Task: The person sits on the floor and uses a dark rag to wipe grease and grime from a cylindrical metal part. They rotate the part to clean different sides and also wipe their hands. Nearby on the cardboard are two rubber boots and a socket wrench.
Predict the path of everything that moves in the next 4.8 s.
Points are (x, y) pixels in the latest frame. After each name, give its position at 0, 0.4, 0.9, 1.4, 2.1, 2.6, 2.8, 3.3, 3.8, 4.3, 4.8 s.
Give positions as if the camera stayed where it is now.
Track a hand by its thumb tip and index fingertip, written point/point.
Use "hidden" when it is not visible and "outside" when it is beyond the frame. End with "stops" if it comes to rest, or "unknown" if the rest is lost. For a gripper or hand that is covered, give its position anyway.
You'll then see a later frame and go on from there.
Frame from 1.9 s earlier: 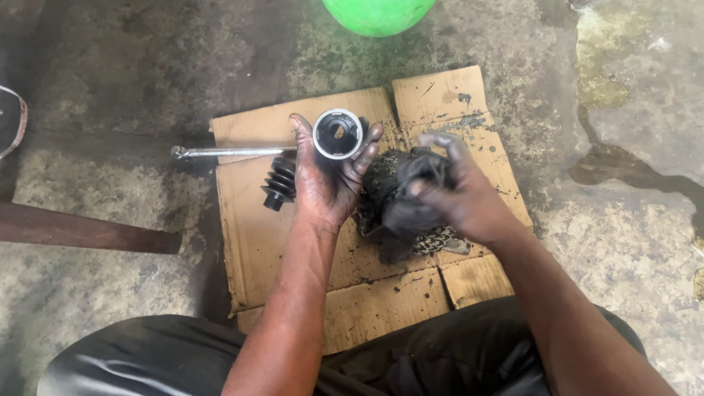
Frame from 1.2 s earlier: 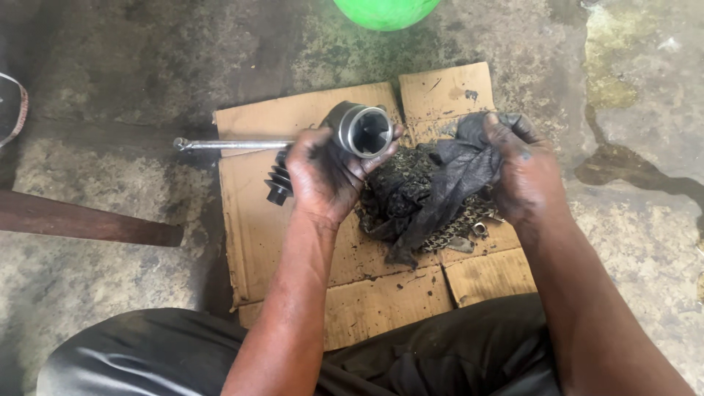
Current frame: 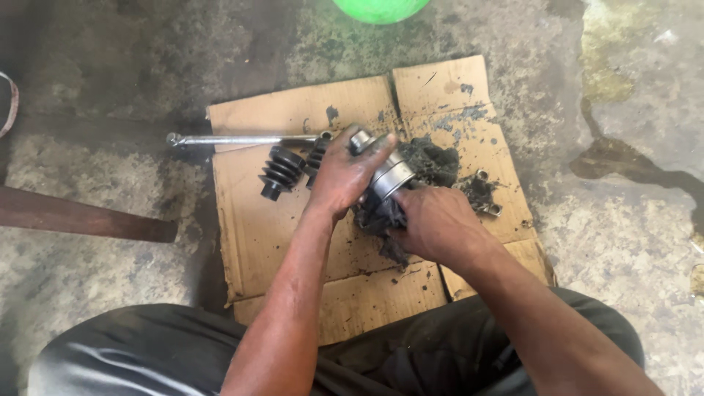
cylindrical metal joint housing: (381, 165) (384, 172) (373, 153) (365, 152) (364, 155) (342, 140) (363, 146) (381, 155) (321, 129) (328, 138) (377, 157)
dark greasy rag: (386, 220) (388, 221) (396, 206) (387, 198) (382, 210) (408, 210) (399, 194) (405, 203) (435, 193) (408, 200) (416, 183)
left hand: (397, 139)/(373, 141) (401, 139)/(364, 137) (358, 127)/(361, 144) (355, 107)/(355, 113) (351, 122)/(346, 140) (313, 97)/(328, 112) (343, 106)/(353, 123) (364, 122)/(348, 139) (287, 98)/(320, 116) (298, 101)/(333, 116) (360, 120)/(364, 139)
right hand: (396, 235)/(403, 210) (402, 227)/(415, 211) (405, 222)/(409, 192) (410, 226)/(402, 182) (407, 214)/(410, 207) (413, 170)/(405, 180) (412, 160)/(405, 139) (409, 154)/(409, 137) (468, 125)/(516, 91) (411, 236)/(403, 231) (410, 154)/(407, 155)

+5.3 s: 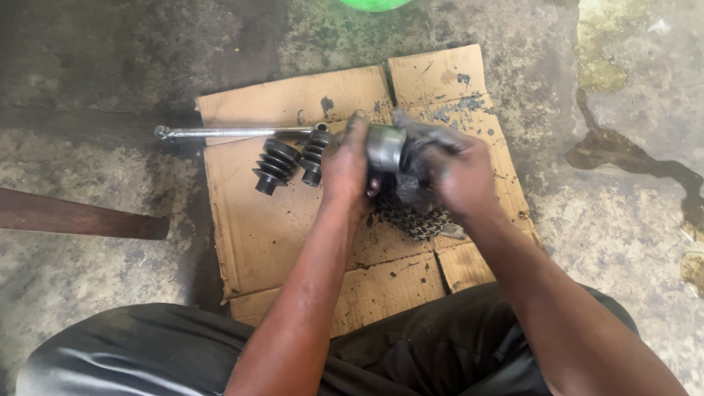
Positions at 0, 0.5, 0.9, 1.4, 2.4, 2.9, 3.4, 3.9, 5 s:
cylindrical metal joint housing: (378, 147) (366, 135) (361, 134) (361, 151) (337, 136) (322, 130) stops
dark greasy rag: (417, 167) (431, 153) (419, 149) (391, 171) (404, 176) stops
left hand: (358, 113)/(367, 132) (334, 107)/(361, 118) (338, 96)/(360, 117) (348, 109)/(352, 127) (312, 89)/(320, 101) (294, 84)/(317, 98) (285, 83)/(309, 98) (290, 84)/(324, 107) (291, 82)/(315, 101)
right hand: (427, 140)/(418, 134) (446, 133)/(450, 119) (415, 153)/(415, 137) (387, 182)/(376, 173) (437, 165)/(429, 133) (456, 133)/(454, 112) (472, 167)/(466, 157) (430, 165)/(430, 158) (436, 219)/(445, 219)

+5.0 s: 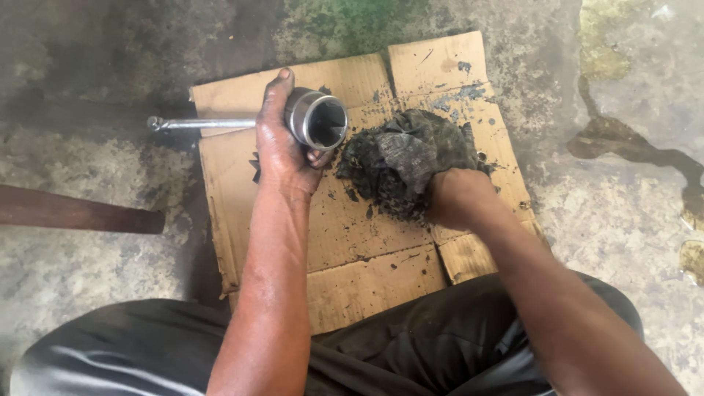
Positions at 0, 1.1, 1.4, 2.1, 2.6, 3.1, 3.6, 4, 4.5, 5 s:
cylindrical metal joint housing: (313, 119) (310, 115) (309, 115) (316, 116) (338, 123) (357, 134) (278, 110) (355, 122) (364, 147) (369, 142)
dark greasy rag: (416, 152) (416, 152) (416, 152) (427, 141) (431, 142) (382, 167) (390, 165) (366, 178) (421, 163) (430, 162)
black-and-white patterned cloth: (404, 200) (390, 214) (390, 245) stops
left hand: (284, 67)/(310, 87) (276, 72)/(296, 86) (277, 69)/(306, 87) (285, 72)/(309, 88) (314, 77)/(318, 92) (343, 90)/(338, 103) (240, 59)/(270, 69) (346, 81)/(328, 95) (367, 104)/(334, 107) (368, 100)/(356, 119)
right hand: (435, 209)/(445, 208) (421, 246)/(401, 248) (478, 140)/(479, 131) (459, 129)/(446, 135) (458, 117)/(452, 121) (391, 203)/(386, 185) (419, 167)/(436, 182) (387, 220)/(386, 207) (377, 204)/(390, 207) (379, 203)/(374, 194)

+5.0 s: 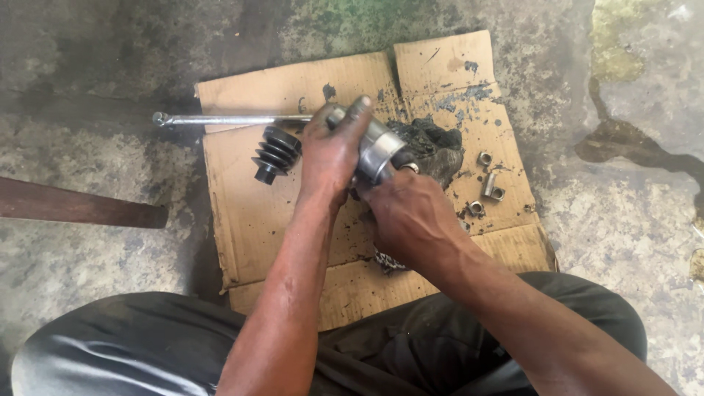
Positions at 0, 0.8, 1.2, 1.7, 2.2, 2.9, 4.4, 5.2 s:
cylindrical metal joint housing: (370, 145) (383, 148) (368, 140) (384, 143) (382, 132) (392, 139) (339, 107) (355, 119)
dark greasy rag: (424, 167) (378, 210) (373, 194) (383, 204) (384, 210) (390, 210) (423, 170) (368, 174)
left hand: (369, 103)/(357, 123) (387, 110)/(365, 112) (361, 101)/(331, 98) (401, 137)/(372, 95) (386, 126)/(368, 67) (397, 131)/(383, 84) (283, 74)/(357, 92) (344, 88)/(332, 100)
right hand: (378, 206)/(374, 197) (385, 253)/(394, 230) (349, 250)/(363, 224) (382, 232)/(388, 216) (442, 226)/(417, 223) (452, 195)/(434, 204) (467, 125)/(479, 113) (372, 199)/(382, 180)

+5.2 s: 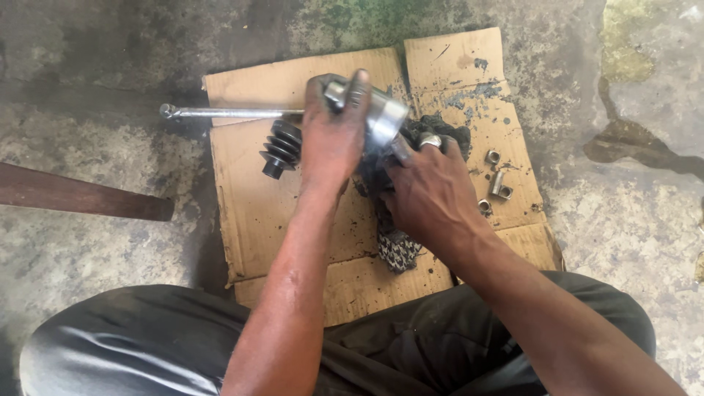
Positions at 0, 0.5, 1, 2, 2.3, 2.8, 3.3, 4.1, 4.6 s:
cylindrical metal joint housing: (372, 111) (362, 139) (343, 212) (382, 228) stops
dark greasy rag: (382, 167) (424, 164) (427, 159) (470, 109) (391, 116) (452, 137) (386, 145) (360, 162) (430, 138)
left hand: (359, 80)/(345, 92) (365, 106)/(338, 91) (339, 198)/(350, 159) (470, 154)/(432, 60) (390, 96)/(392, 91) (451, 131)/(437, 108) (359, 103)/(371, 103) (337, 103)/(355, 101) (358, 89)/(436, 111)
right hand: (383, 193)/(394, 174) (430, 165)/(452, 148) (448, 162)/(438, 120) (568, 91)/(499, 81) (558, 97)/(408, 87) (461, 106)/(464, 76) (373, 158)/(426, 56) (372, 207)/(362, 159) (410, 125)/(414, 119)

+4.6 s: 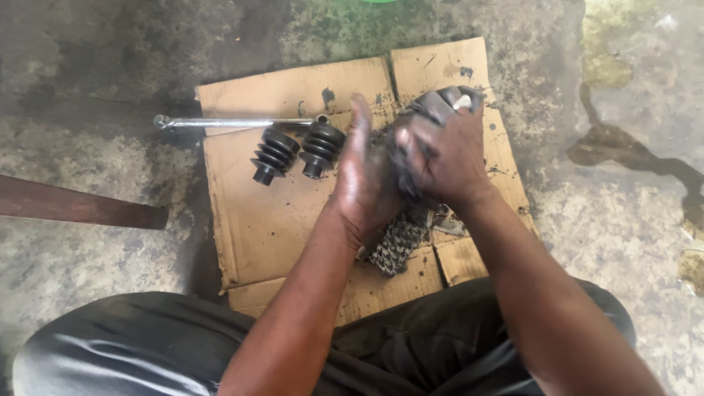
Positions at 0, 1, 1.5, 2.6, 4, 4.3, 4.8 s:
dark greasy rag: (416, 148) (501, 97) (442, 108) (408, 128) (360, 121) (315, 150) (383, 142)
left hand: (344, 104)/(422, 122) (351, 132)/(392, 61) (431, 132)/(420, 68) (423, 135)/(409, 124) (366, 103)/(344, 90) (313, 122)/(326, 117) (377, 118)/(378, 114)
right hand: (396, 137)/(400, 131) (490, 93)/(483, 79) (437, 106)/(440, 86) (521, 108)/(450, 65) (360, 195)/(373, 128) (356, 225)/(350, 187) (384, 164)/(380, 177)

